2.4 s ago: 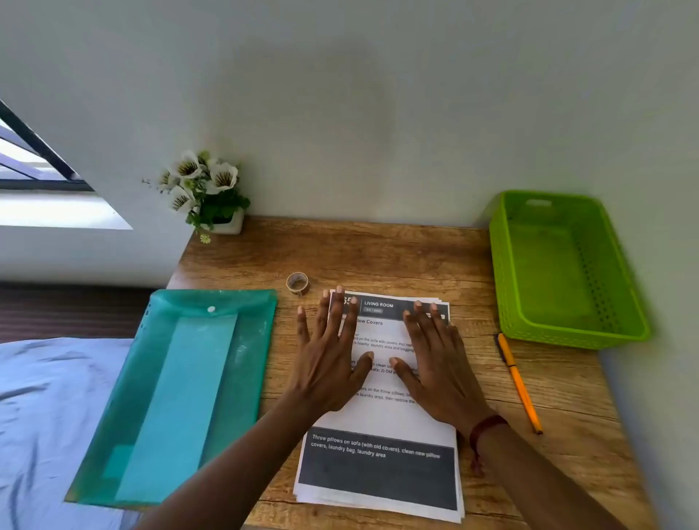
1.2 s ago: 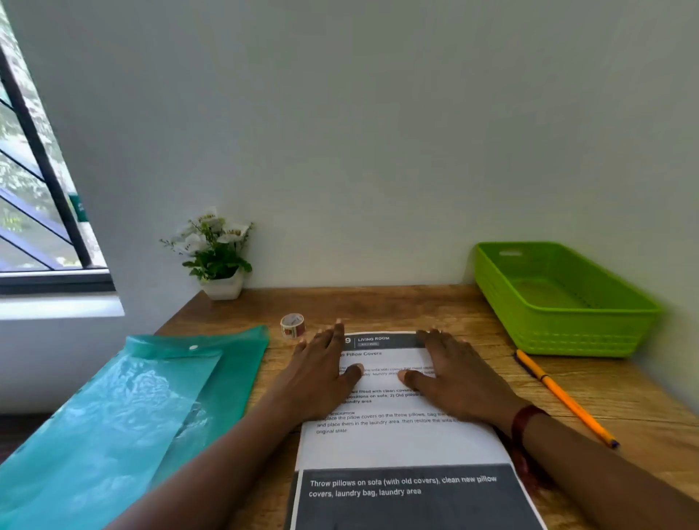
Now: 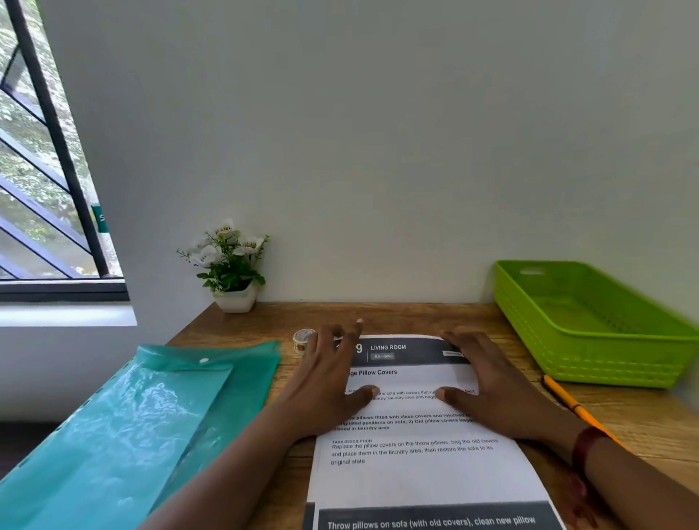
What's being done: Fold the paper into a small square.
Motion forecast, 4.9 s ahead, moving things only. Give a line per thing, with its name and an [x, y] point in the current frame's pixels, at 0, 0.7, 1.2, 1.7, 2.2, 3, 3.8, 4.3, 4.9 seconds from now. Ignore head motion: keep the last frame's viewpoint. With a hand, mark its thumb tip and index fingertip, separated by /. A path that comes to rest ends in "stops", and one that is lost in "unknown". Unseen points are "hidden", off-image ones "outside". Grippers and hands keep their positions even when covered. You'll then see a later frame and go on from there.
printed sheet about pillow covers: [413, 432] [416, 443] [412, 465] [413, 453] [409, 458] [413, 456] [412, 453] [413, 428] [407, 433]
left hand: [380, 386]/[359, 313] [359, 379]/[362, 313] [351, 370]/[364, 338] [388, 400]/[384, 358] [392, 408]/[387, 364] [381, 406]/[369, 363] [365, 396]/[360, 337] [351, 367]/[353, 343] [347, 378]/[348, 370]
right hand: [437, 391]/[439, 328] [456, 372]/[449, 337] [456, 377]/[444, 370] [435, 393]/[419, 364] [414, 423]/[403, 370] [431, 399]/[427, 363] [434, 393]/[429, 346] [454, 356]/[447, 340] [444, 372]/[443, 369]

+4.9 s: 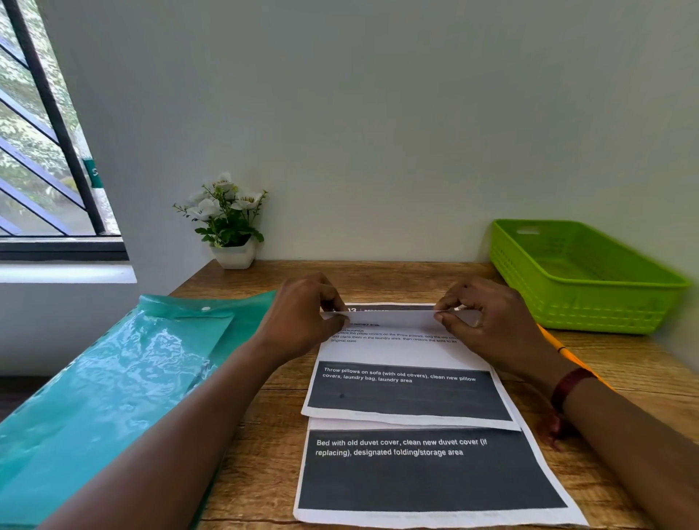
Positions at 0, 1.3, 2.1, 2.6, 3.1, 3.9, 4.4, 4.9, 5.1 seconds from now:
printed sheet about pillow covers: [402, 366] [395, 364] [399, 361] [396, 360] [392, 346] [393, 328] [389, 334] stops
left hand: [346, 322]/[346, 315] [383, 346]/[384, 308] [358, 338]/[357, 312] [361, 342]/[351, 302] [348, 328]/[344, 282] [342, 327]/[347, 317] [365, 346]/[363, 302] [374, 340]/[374, 309] [381, 345]/[380, 311]
right hand: [439, 317]/[438, 313] [401, 360]/[393, 316] [436, 341]/[427, 312] [434, 341]/[425, 301] [433, 334]/[431, 282] [449, 321]/[436, 300] [429, 337]/[418, 309] [394, 352]/[391, 308] [389, 362]/[385, 316]

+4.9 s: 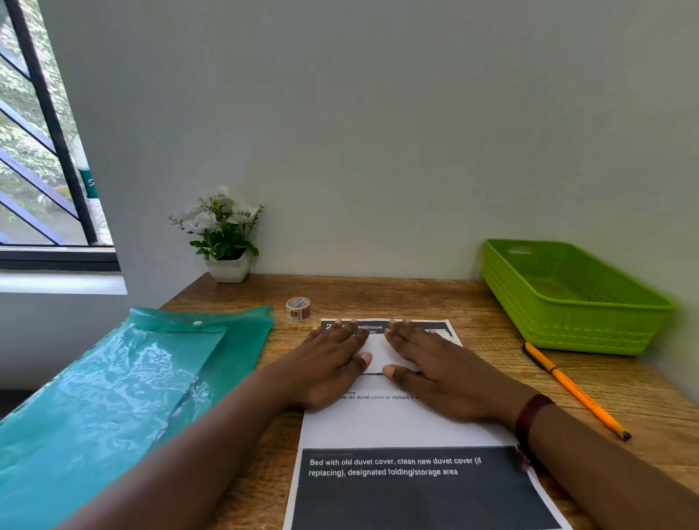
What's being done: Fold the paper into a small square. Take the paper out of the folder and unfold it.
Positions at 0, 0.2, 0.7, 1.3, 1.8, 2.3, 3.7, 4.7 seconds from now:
teal plastic folder: [142, 400] [142, 400] [142, 400] [142, 400] [142, 400] [142, 400] [164, 408] [172, 399]
left hand: [367, 357]/[368, 325] [374, 362]/[373, 328] [374, 369]/[357, 328] [373, 365]/[354, 325] [376, 346]/[362, 306] [247, 302]/[244, 264] [69, 372]/[65, 357] [52, 360]/[62, 338]
right hand: [387, 370]/[384, 325] [382, 380]/[379, 333] [405, 376]/[403, 335] [405, 373]/[406, 331] [409, 347]/[404, 305] [321, 348]/[314, 300] [202, 295]/[208, 301] [181, 338]/[196, 328]

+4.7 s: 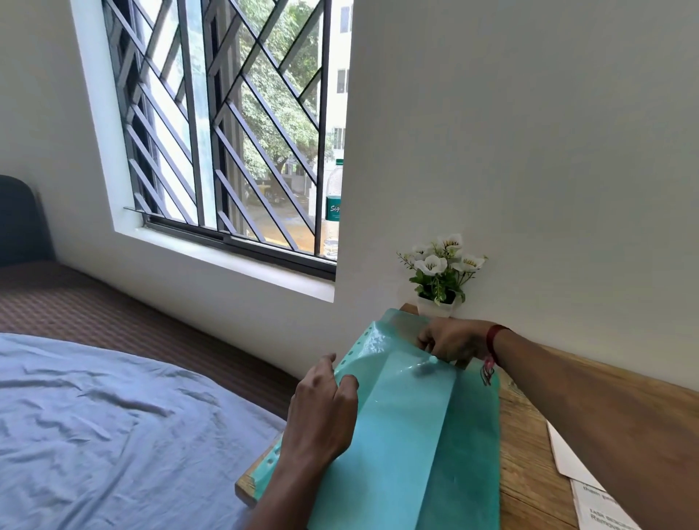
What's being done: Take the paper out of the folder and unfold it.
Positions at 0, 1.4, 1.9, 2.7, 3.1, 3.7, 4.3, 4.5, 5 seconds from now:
teal plastic folder: [399, 432] [395, 428] [389, 435] [358, 407] stops
long white envelope: [395, 435] [439, 349] [464, 287] [598, 382] [669, 450] [694, 471] [661, 463] [662, 466] [665, 470]
left hand: [346, 374]/[339, 350] [348, 378]/[345, 361] [347, 376]/[346, 357] [561, 438]/[532, 319] [690, 504]/[690, 373] outside/[668, 377] [698, 525]/[683, 378] [696, 528]/[691, 380] [675, 527]/outside
right hand: [417, 377]/[421, 368] [459, 250]/[442, 236] [496, 200]/[481, 181] [657, 338]/[663, 328] outside outside outside outside outside

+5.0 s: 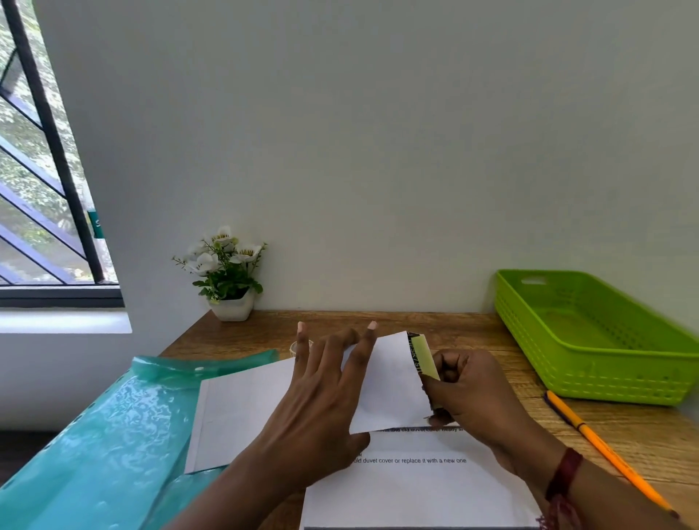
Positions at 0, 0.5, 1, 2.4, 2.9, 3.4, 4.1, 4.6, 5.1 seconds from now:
printed sheet about pillow covers: [396, 414] [396, 414] [396, 414] [383, 404] [384, 397] [447, 331] [438, 348] [440, 360] [442, 371]
long white envelope: [311, 402] [316, 396] [314, 393] [307, 347] [309, 346] [280, 345] [280, 350] [284, 359] [289, 366]
left hand: [376, 436]/[369, 319] [394, 427]/[362, 313] [389, 422]/[364, 309] [327, 388]/[293, 298] [324, 374]/[298, 315] [292, 379]/[277, 303] [289, 392]/[274, 299] [294, 398]/[285, 301] [299, 403]/[292, 304]
right hand: [410, 380]/[413, 384] [408, 377]/[422, 341] [401, 367]/[399, 378] [412, 396]/[412, 358] [403, 420]/[402, 370] [493, 335]/[483, 313] [494, 332]/[475, 323] [488, 339]/[466, 334] [483, 342]/[464, 343]

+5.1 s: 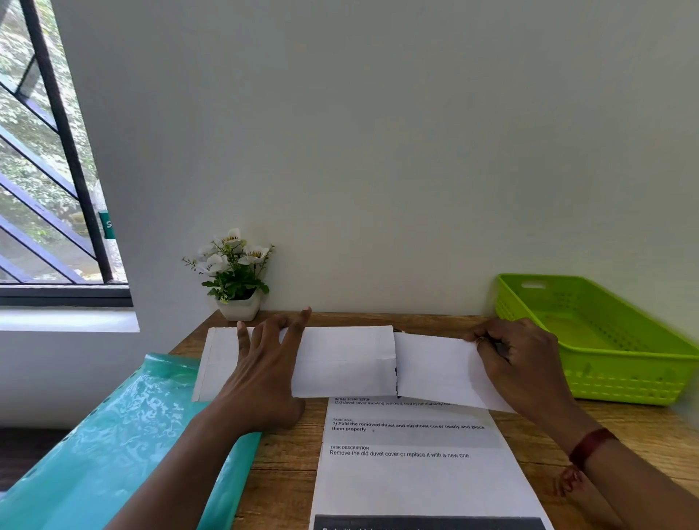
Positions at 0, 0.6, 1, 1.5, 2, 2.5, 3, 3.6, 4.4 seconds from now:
printed sheet about pillow covers: [446, 369] [443, 346] [441, 316] [438, 322] hidden hidden hidden hidden hidden
long white envelope: [299, 362] [315, 359] [310, 347] [330, 348] [352, 356] [381, 356] [479, 423] [456, 433] [446, 455]
left hand: [308, 398]/[303, 302] [331, 396]/[314, 310] [327, 383]/[305, 308] [353, 387]/[325, 311] [370, 393]/[349, 321] [414, 393]/[383, 313] [453, 323]/[416, 314] [413, 372]/[416, 346] [421, 367]/[408, 354]
right hand: [485, 341]/[467, 341] [482, 333]/[477, 313] [478, 326]/[475, 310] [488, 322]/[446, 319] [459, 333]/[433, 335] [457, 341]/[462, 327] [477, 338]/[493, 314] [451, 355]/[454, 331] [440, 363]/[443, 358]

